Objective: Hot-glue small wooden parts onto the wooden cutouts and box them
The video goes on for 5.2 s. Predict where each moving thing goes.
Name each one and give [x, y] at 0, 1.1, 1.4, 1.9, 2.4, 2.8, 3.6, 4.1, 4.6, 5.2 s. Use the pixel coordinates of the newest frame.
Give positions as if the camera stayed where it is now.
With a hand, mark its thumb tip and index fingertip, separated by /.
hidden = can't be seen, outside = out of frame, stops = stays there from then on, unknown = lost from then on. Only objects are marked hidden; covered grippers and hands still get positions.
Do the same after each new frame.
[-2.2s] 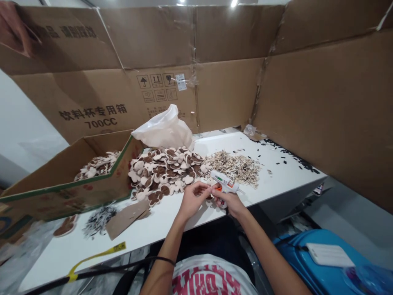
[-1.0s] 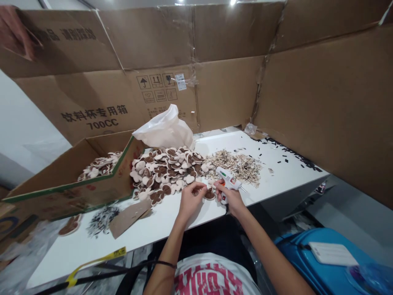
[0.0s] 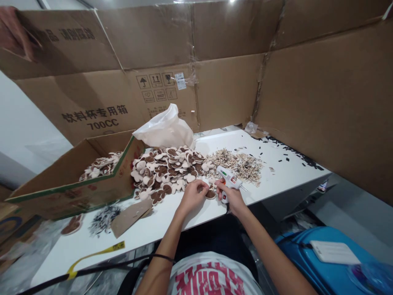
left hand: [208, 187]/[209, 190] [208, 192]/[209, 190] [215, 197]/[210, 193] [214, 197]/[212, 194] [212, 197]/[213, 194] [212, 197]/[212, 194] [212, 196]/[212, 194] [210, 196]/[206, 191] [205, 197]/[204, 187] [208, 193]/[206, 193]

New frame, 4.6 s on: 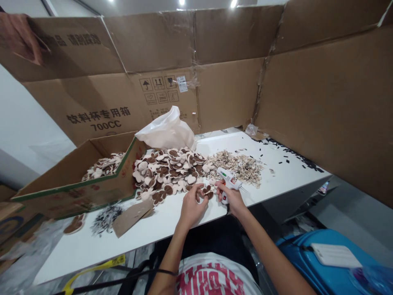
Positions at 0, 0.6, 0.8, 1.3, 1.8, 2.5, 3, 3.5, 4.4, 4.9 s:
white hot glue gun: [229, 179] [228, 180] [228, 181] [225, 182] [224, 182] [223, 183] [221, 188] [218, 189] stops
brown and cream wooden cutout: [206, 193] [205, 193] [205, 192] [205, 192] [205, 190] [193, 185] stops
left hand: [205, 198]/[205, 187] [209, 194]/[207, 194] [207, 192]/[206, 193] [207, 191]/[206, 193] [207, 191]/[206, 191] [197, 185]/[197, 189] [191, 184]/[191, 185] stops
right hand: [217, 182]/[219, 185] [216, 182]/[218, 185] [216, 183]/[217, 185] [212, 190]/[213, 189] [212, 189]/[213, 189] [214, 186]/[215, 196] [211, 191]/[212, 202] [210, 195]/[214, 208] stops

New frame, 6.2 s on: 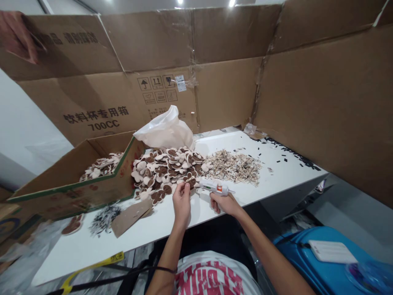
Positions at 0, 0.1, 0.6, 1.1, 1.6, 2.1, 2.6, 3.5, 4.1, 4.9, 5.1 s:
white hot glue gun: [216, 188] [216, 188] [217, 188] [224, 183] [226, 181] [229, 179] [229, 178] [227, 180] stops
brown and cream wooden cutout: [189, 183] [189, 183] [189, 182] [196, 185] [209, 194] [213, 188] [212, 188] [211, 189] [209, 190] stops
left hand: [189, 183]/[190, 184] [189, 183]/[189, 184] [189, 183]/[190, 185] [197, 185]/[197, 186] [209, 193]/[210, 193] [196, 192]/[195, 190] [196, 192]/[197, 192] [204, 196]/[205, 196] [208, 197]/[210, 195] [207, 195]/[206, 194] [207, 195]/[205, 192]
right hand: [211, 196]/[213, 207] [211, 196]/[212, 207] [211, 196]/[213, 207] [216, 187]/[215, 193] [213, 187]/[215, 187] [217, 180]/[220, 184] [215, 181]/[219, 184] [214, 182]/[218, 185] [211, 185]/[215, 187] stops

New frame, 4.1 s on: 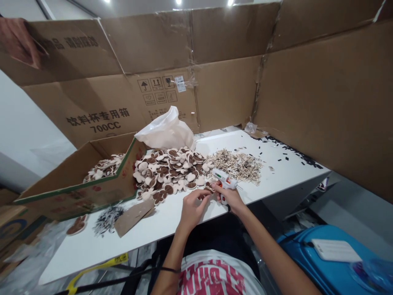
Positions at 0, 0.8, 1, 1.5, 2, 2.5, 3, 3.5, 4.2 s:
brown and cream wooden cutout: [209, 190] [209, 190] [208, 190] [208, 190] [206, 191] [206, 194] [206, 194] stops
left hand: [209, 197]/[211, 195] [207, 195]/[207, 193] [207, 195]/[205, 192] [207, 195]/[205, 191] [207, 195]/[204, 186] [210, 196]/[204, 203] [210, 196]/[205, 204] [209, 197]/[205, 204] [211, 198]/[208, 205]
right hand: [212, 185]/[215, 186] [212, 185]/[216, 186] [212, 185]/[216, 187] [212, 185]/[215, 189] [212, 186]/[214, 189] [212, 187]/[213, 191] [211, 187]/[214, 190] [210, 188]/[213, 191] [209, 190]/[212, 194]

